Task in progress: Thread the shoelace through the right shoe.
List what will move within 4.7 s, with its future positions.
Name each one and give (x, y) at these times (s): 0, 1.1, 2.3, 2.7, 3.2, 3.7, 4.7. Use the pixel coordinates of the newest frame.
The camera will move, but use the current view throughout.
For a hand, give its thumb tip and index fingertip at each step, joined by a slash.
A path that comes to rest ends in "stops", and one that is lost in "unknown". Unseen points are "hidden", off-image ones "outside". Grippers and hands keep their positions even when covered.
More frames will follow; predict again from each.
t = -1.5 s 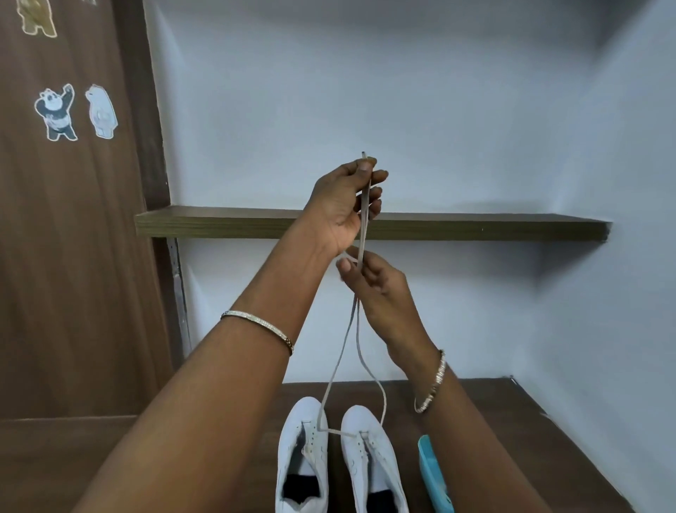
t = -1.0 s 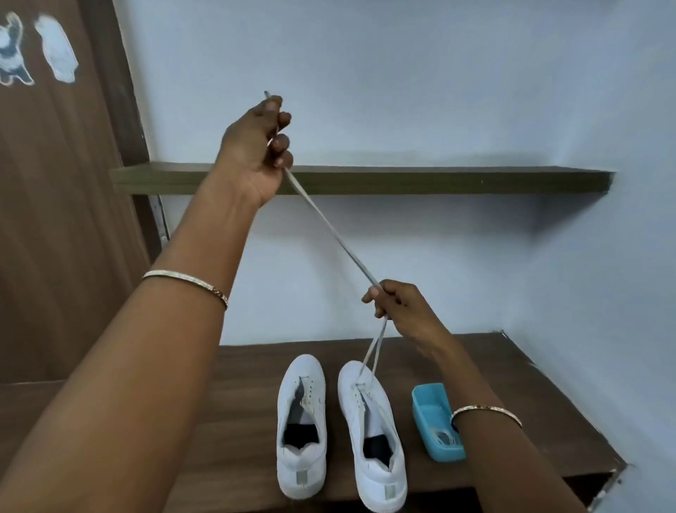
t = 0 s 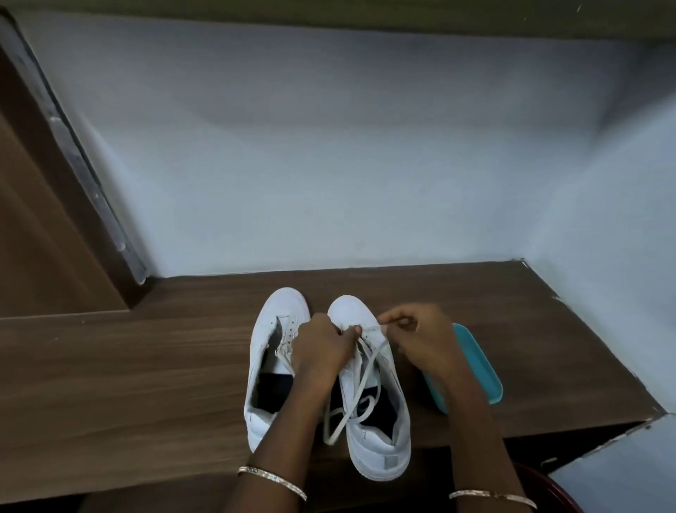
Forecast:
white shoelace: (361, 381) (379, 365) (426, 281) (402, 321) (371, 385) (394, 345) (355, 375)
left hand: (357, 322)/(337, 342) (340, 335)/(336, 343) (423, 314)/(416, 315) (332, 266)/(362, 259) (389, 316)/(401, 337) (354, 317)/(360, 324) (322, 343)/(319, 331)
right hand: (387, 331)/(379, 322) (428, 297)/(418, 282) (451, 242)/(448, 196) (453, 296)/(443, 257) (372, 311)/(370, 316) (432, 291)/(415, 282) (367, 334)/(359, 331)

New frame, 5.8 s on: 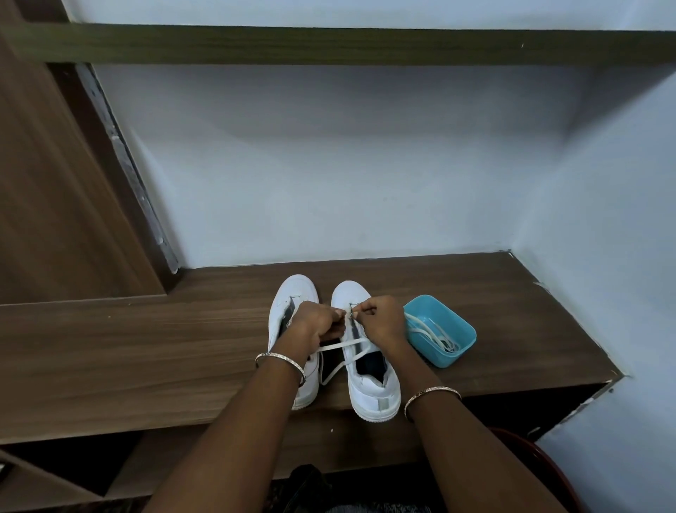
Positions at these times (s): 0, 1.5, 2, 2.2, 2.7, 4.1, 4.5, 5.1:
white shoelace: (349, 344) (322, 305) (345, 357) (348, 340) (354, 327) (355, 354) (357, 355) (351, 357)
left hand: (337, 318)/(344, 319) (312, 272)/(320, 284) (336, 310)/(349, 316) (327, 278)/(342, 292) (295, 265)/(302, 276) (333, 311)/(335, 320) (330, 353)/(337, 342) (342, 309)/(334, 324)
right hand: (355, 313)/(353, 314) (300, 332)/(297, 344) (359, 352)/(353, 367) (381, 324)/(386, 336) (410, 306)/(406, 306) (357, 311)/(356, 320) (361, 303)/(364, 316) (354, 306)/(352, 308)

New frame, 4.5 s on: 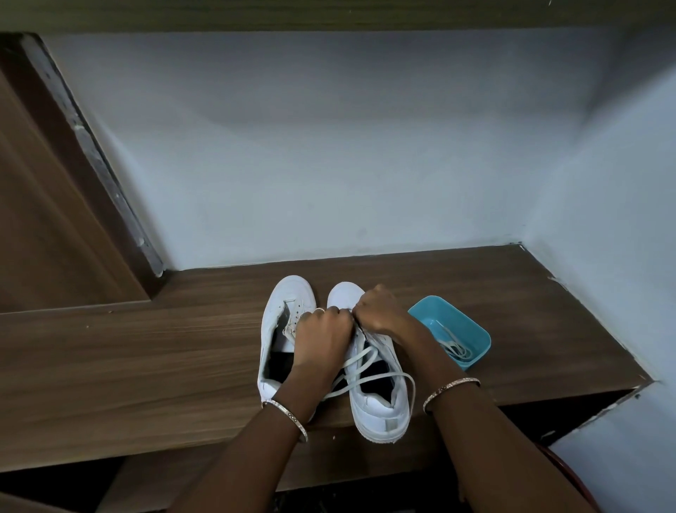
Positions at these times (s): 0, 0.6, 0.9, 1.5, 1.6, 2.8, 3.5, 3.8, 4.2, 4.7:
white shoelace: (359, 365) (352, 368) (352, 368) (347, 361) (346, 359) (346, 356) (316, 328) (316, 332) (335, 309) (343, 313)
left hand: (330, 364)/(337, 353) (342, 314)/(333, 332) (341, 313)/(332, 335) (342, 305)/(341, 325) (339, 299)/(342, 319) (339, 307)/(336, 310) (316, 245)/(329, 239) (329, 241)/(339, 225) (266, 266)/(289, 252) (320, 270)/(313, 274)
right hand: (363, 306)/(366, 321) (355, 310)/(353, 312) (362, 305)/(361, 308) (358, 303)/(365, 304) (361, 304)/(361, 310) (361, 323)/(361, 316) (343, 302)/(343, 304) (311, 294)/(306, 308) (436, 262)/(425, 276) (402, 279)/(388, 275)

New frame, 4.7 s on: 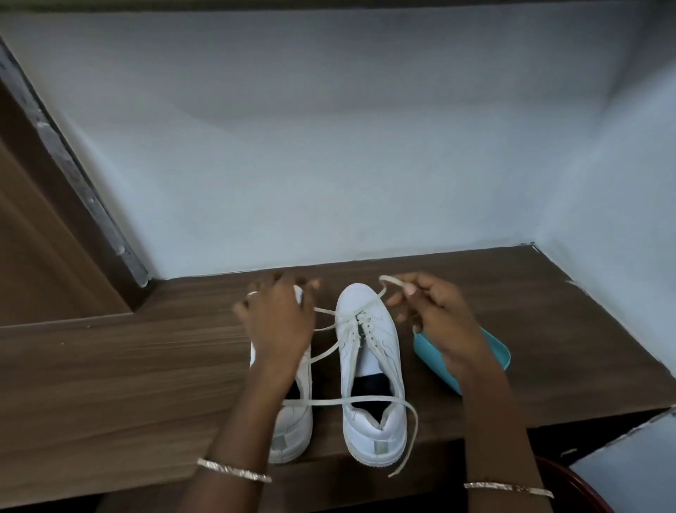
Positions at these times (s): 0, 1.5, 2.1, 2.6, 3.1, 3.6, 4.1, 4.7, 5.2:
white shoelace: (340, 328) (371, 320) (372, 321) (373, 321) (404, 314) (343, 323) (400, 312) (349, 328) (397, 315)
left hand: (314, 279)/(306, 283) (367, 309)/(362, 315) (371, 314)/(365, 320) (362, 307)/(363, 313) (394, 307)/(396, 300) (434, 312)/(449, 306) (389, 317)/(387, 309) (427, 324)/(437, 322) (347, 315)/(359, 310)
right hand: (406, 287)/(390, 284) (381, 322)/(379, 322) (387, 307)/(381, 326) (384, 310)/(382, 313) (482, 273)/(487, 276) (400, 334)/(399, 316) (472, 283)/(453, 280) (416, 333)/(413, 332) (412, 305)/(408, 306)

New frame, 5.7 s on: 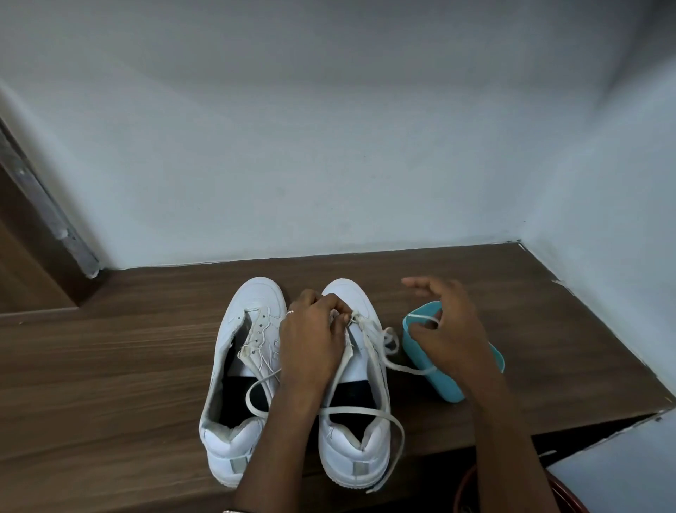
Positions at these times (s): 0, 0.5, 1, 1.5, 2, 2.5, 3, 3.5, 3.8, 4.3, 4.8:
white shoelace: (375, 344) (366, 328) (359, 325) (353, 323) (359, 332) (350, 335) (343, 328) (338, 334) (339, 333) (338, 330) (312, 332)
left hand: (344, 312)/(347, 311) (346, 317)/(348, 312) (334, 312)/(338, 309) (322, 315)/(316, 328) (325, 308)/(319, 314) (345, 336)/(332, 337) (319, 337)/(323, 338) (316, 337)/(322, 336) (318, 332)/(323, 339) (317, 327)/(321, 335) (276, 262)/(286, 272)
right hand: (411, 325)/(402, 288) (368, 321)/(364, 320) (373, 313)/(380, 335) (370, 319)/(385, 339) (378, 303)/(378, 295) (355, 307)/(360, 306) (348, 330)/(345, 329) (336, 335)/(336, 331) (336, 334)/(335, 333) (340, 333)/(331, 311) (317, 320)/(317, 310)

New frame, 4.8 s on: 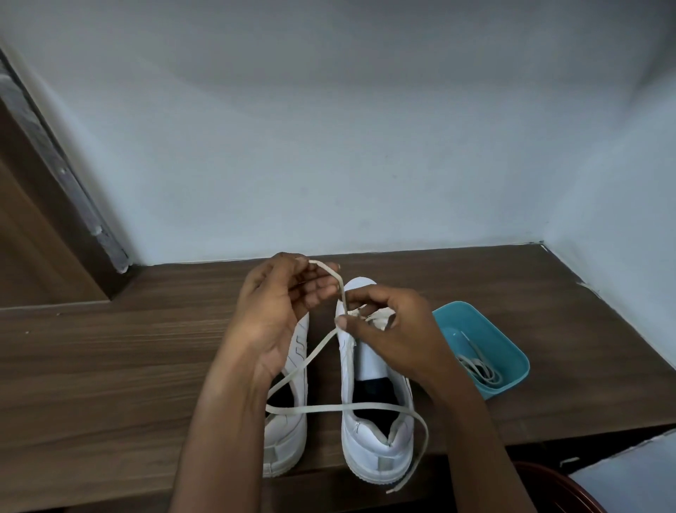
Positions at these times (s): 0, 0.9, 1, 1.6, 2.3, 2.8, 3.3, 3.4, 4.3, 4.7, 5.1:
white shoelace: (338, 328) (338, 314) (337, 309) (345, 316) (330, 331) (335, 330) (334, 337) (333, 337) (333, 371) (324, 393) (313, 399)
left hand: (304, 259)/(315, 268) (303, 249)/(316, 244) (296, 239)/(308, 234) (356, 319)/(358, 322) (313, 287)/(332, 282) (349, 329)/(336, 346) (351, 334)/(340, 357) (349, 331)/(338, 356) (337, 380)/(335, 387) (319, 405)/(319, 411) (296, 401)/(300, 405)
right hand: (342, 316)/(342, 306) (367, 315)/(367, 292) (347, 328)/(347, 309) (346, 275)/(334, 265) (361, 336)/(366, 321) (370, 320)/(360, 323) (373, 320)/(362, 323) (372, 320)/(362, 324) (372, 302)/(366, 288) (333, 351)/(322, 353) (319, 371)/(318, 369)

